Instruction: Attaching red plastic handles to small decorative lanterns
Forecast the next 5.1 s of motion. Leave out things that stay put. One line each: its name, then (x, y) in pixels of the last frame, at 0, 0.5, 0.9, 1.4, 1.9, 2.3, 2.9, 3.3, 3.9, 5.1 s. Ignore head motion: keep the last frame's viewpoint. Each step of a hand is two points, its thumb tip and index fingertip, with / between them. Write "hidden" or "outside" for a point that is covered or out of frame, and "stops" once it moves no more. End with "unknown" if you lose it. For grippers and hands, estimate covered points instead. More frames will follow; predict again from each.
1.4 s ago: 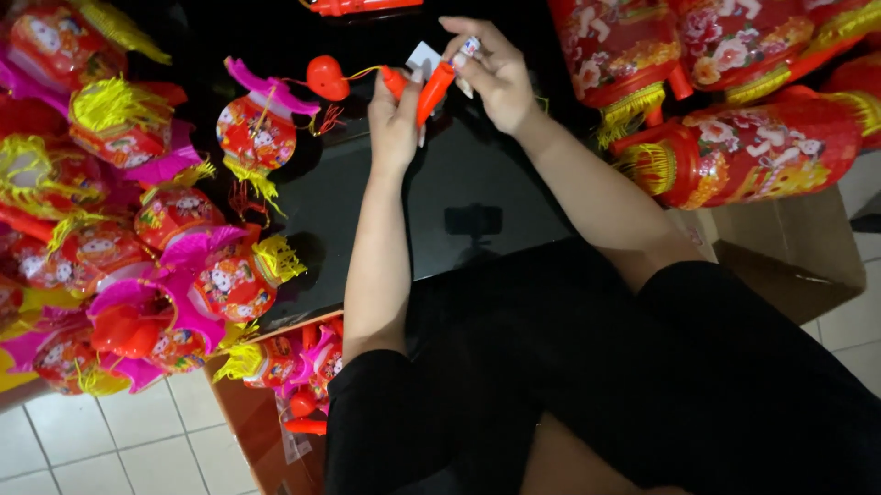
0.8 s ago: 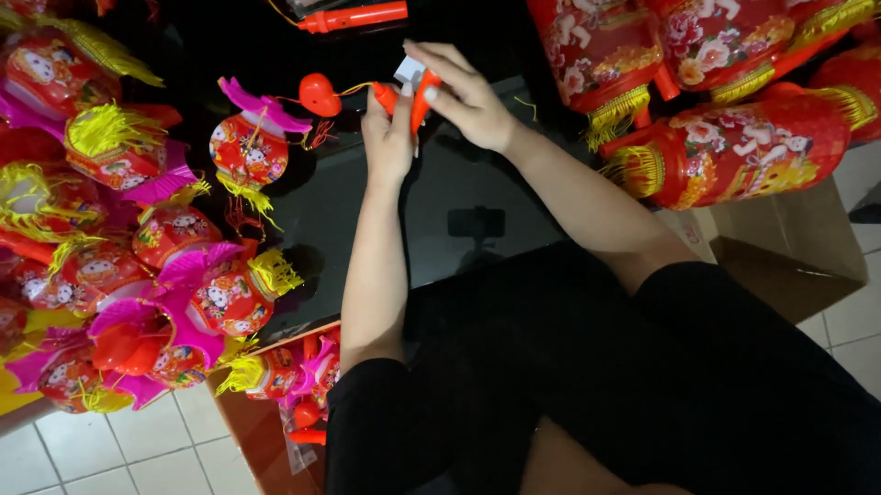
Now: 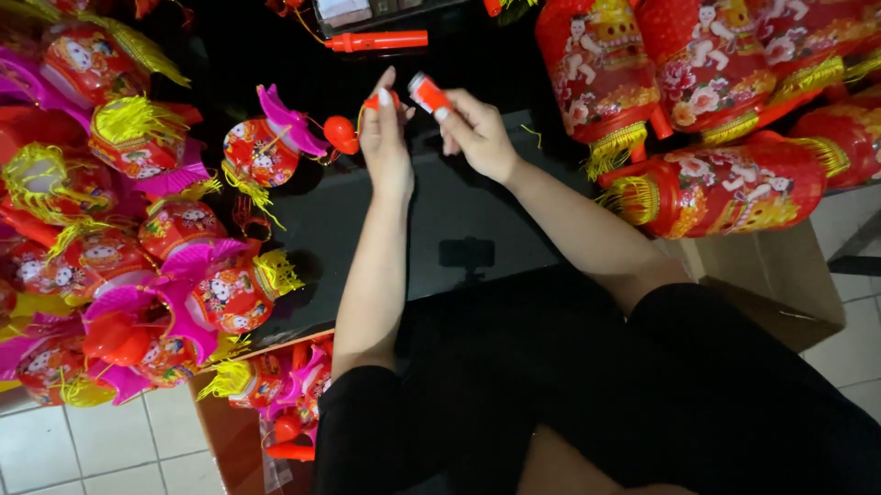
small red lantern with pink top and yellow tassel: (262, 151) (251, 154) (255, 154) (255, 154) (269, 151) (274, 149) (298, 138) (300, 138) (306, 135) (360, 129)
red plastic lantern handle: (432, 98) (429, 115) (432, 115) (433, 118) (428, 110) (429, 120) (432, 123) (441, 133) (438, 131) (454, 126)
left hand: (384, 96)/(395, 76) (397, 97)/(398, 103) (404, 107)/(402, 85) (404, 103)/(397, 94) (408, 107)/(400, 85) (413, 111)/(401, 82) (419, 113)/(407, 82) (417, 114)/(406, 91) (414, 116)/(401, 95) (396, 153)/(320, 94)
right hand: (438, 115)/(430, 102) (430, 126)/(426, 105) (433, 121)/(427, 104) (427, 136)/(433, 107) (436, 121)/(426, 103) (436, 123)/(428, 123) (432, 133)/(427, 121) (432, 130)/(430, 118) (434, 127)/(429, 115) (456, 112)/(452, 139)

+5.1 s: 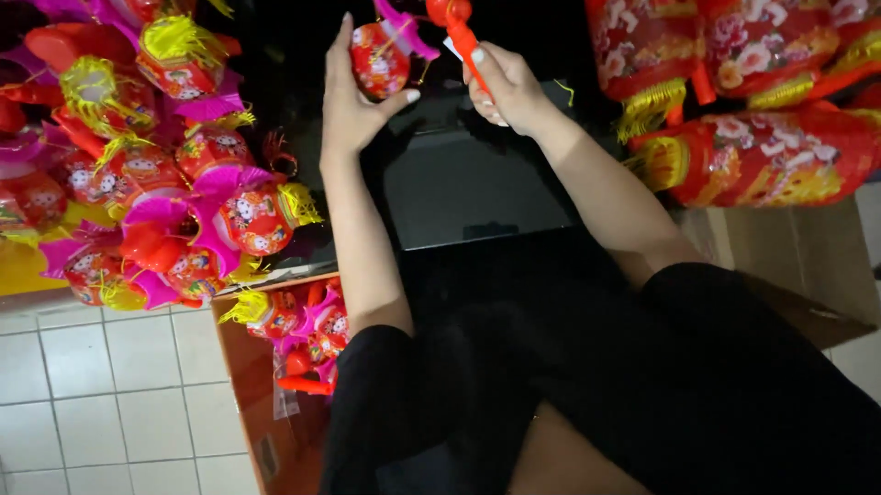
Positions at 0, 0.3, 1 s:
small red lantern with pink top and yellow tassel: (380, 59) (391, 84) (424, 115)
red plastic lantern handle: (474, 62) (507, 74) (503, 104)
left hand: (415, 90)/(344, 20) (410, 97)/(372, 77) (402, 125)/(426, 105)
right hand: (476, 45)/(471, 77) (509, 65)/(492, 88) (509, 89)/(493, 114)

